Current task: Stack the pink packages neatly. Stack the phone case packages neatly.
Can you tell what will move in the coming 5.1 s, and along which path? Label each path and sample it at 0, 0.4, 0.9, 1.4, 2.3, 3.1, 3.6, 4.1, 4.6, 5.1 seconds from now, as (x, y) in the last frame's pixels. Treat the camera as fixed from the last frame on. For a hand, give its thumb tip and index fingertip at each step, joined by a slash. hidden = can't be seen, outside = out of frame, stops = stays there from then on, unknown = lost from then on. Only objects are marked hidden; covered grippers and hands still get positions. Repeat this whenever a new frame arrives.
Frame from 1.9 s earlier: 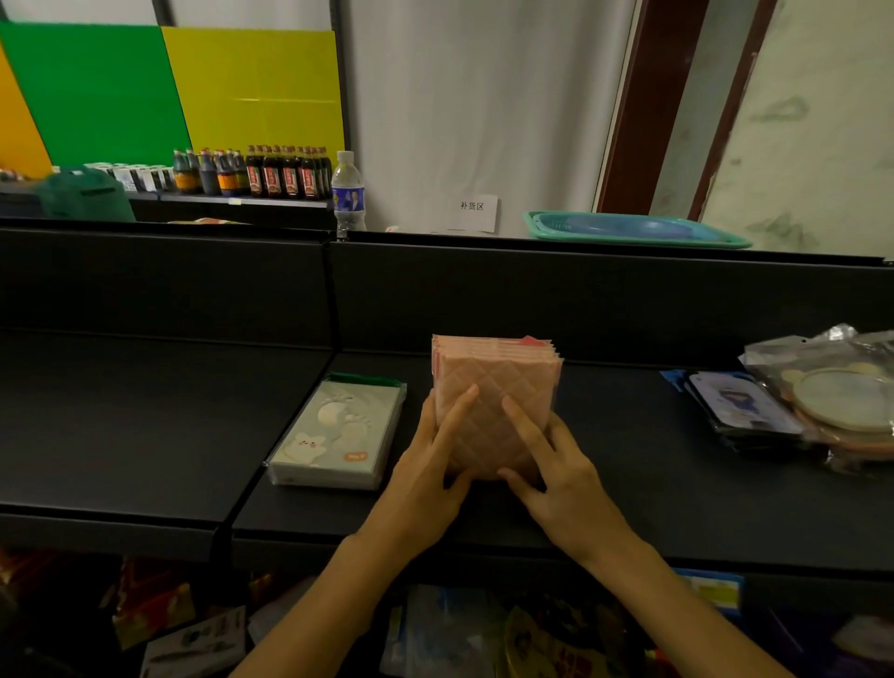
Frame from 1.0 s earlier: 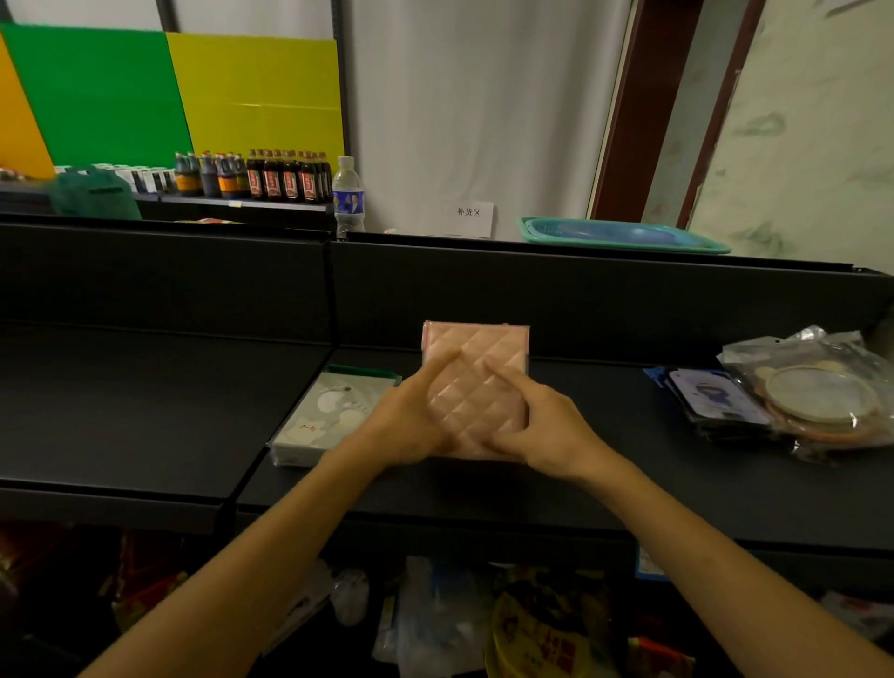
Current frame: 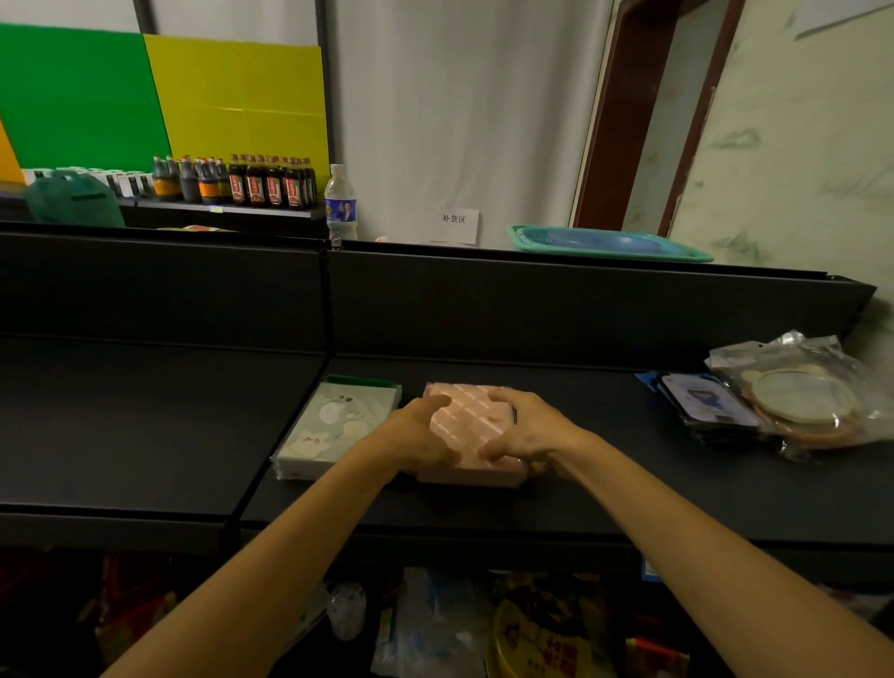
stack of pink quilted packages: (471, 432) (476, 433) (449, 432) stops
stack of cartoon phone case packages: (705, 405) (705, 405) (705, 405) (709, 405) (690, 402) (655, 401) (622, 400) (617, 399) (622, 408) (623, 407)
left hand: (458, 455)/(449, 392) (476, 433)/(476, 383) (572, 428)/(547, 385) (691, 433)/(658, 400) (699, 398)/(680, 381) (658, 402)/(661, 388) (634, 424)/(627, 392) (616, 453)/(631, 425) (608, 460)/(616, 440) (624, 470)/(642, 395)
right hand: (480, 454)/(488, 389) (505, 415)/(520, 363) (610, 420)/(619, 371) (727, 404)/(733, 379) (715, 405)/(716, 378) (670, 415)/(666, 380) (645, 435)/(648, 393) (637, 460)/(652, 388) (639, 473)/(666, 388) (637, 471)/(662, 398)

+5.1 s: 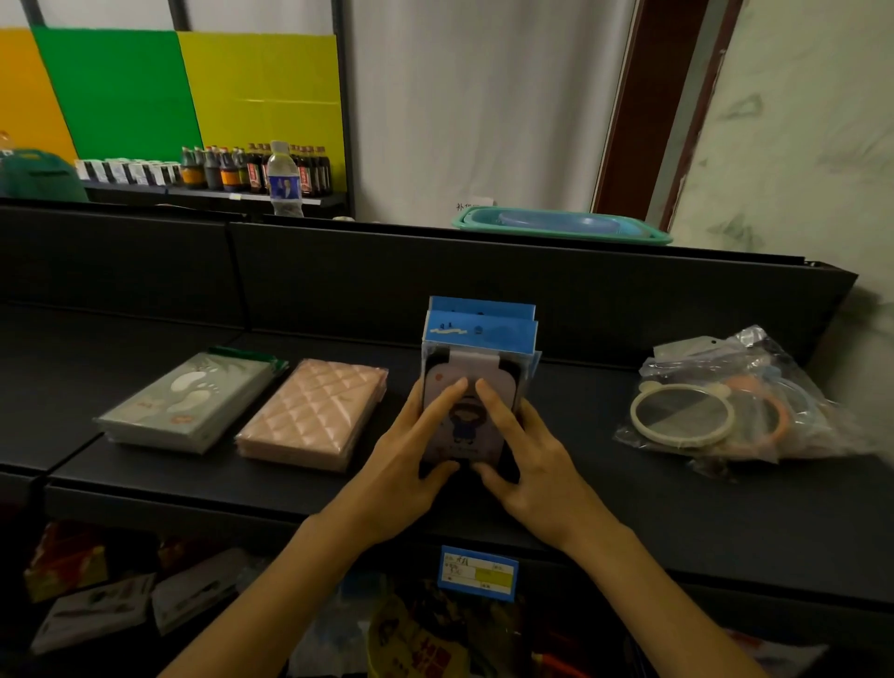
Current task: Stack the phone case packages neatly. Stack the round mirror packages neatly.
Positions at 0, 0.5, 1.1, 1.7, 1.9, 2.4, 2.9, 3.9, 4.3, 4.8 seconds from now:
stack of cartoon phone case packages: (474, 393) (470, 391) (472, 387) (464, 383) (458, 410) (460, 420) (463, 424) (455, 426) stops
bunch of bagged round mirrors: (729, 407) (729, 407) (729, 407) (729, 407) (729, 407) (729, 407) (729, 407) (725, 414) (726, 407) (702, 405)
left hand: (458, 462)/(465, 377) (457, 462)/(452, 371) (451, 452)/(453, 365) (436, 444)/(439, 332) (430, 451)/(440, 355) (434, 440)/(444, 380) (460, 431)/(468, 365) (689, 427)/(663, 388) (719, 418)/(685, 386) (727, 393)/(670, 341)
right hand: (472, 465)/(481, 381) (475, 461)/(479, 385) (477, 459)/(475, 382) (471, 445)/(470, 345) (463, 465)/(462, 368) (465, 446)/(464, 402) (480, 412)/(483, 360) (815, 387)/(828, 349) (794, 364)/(786, 339) (729, 398)/(750, 344)

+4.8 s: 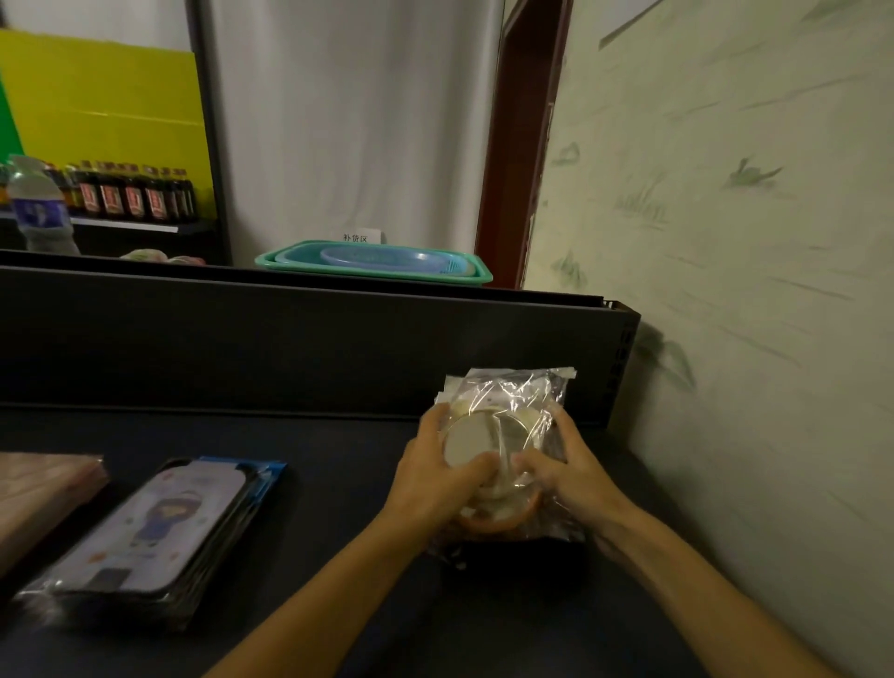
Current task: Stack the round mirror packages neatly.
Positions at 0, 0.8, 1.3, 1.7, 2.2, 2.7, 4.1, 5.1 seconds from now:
bunch of bagged round mirrors: (500, 461) (439, 512) (413, 545) (445, 457) (424, 490) (434, 483) (437, 468) (385, 506)
left hand: (499, 456)/(453, 396) (425, 517)/(366, 407) (407, 561)/(396, 461) (428, 520)/(412, 424) (429, 564)/(378, 433) (431, 562)/(385, 422) (427, 541)/(402, 414) (374, 492)/(343, 425)
right hand: (509, 458)/(534, 393) (467, 519)/(561, 423) (407, 541)/(430, 479) (396, 580)/(474, 419) (406, 607)/(453, 452) (416, 591)/(477, 444) (419, 558)/(475, 431) (359, 498)/(412, 433)

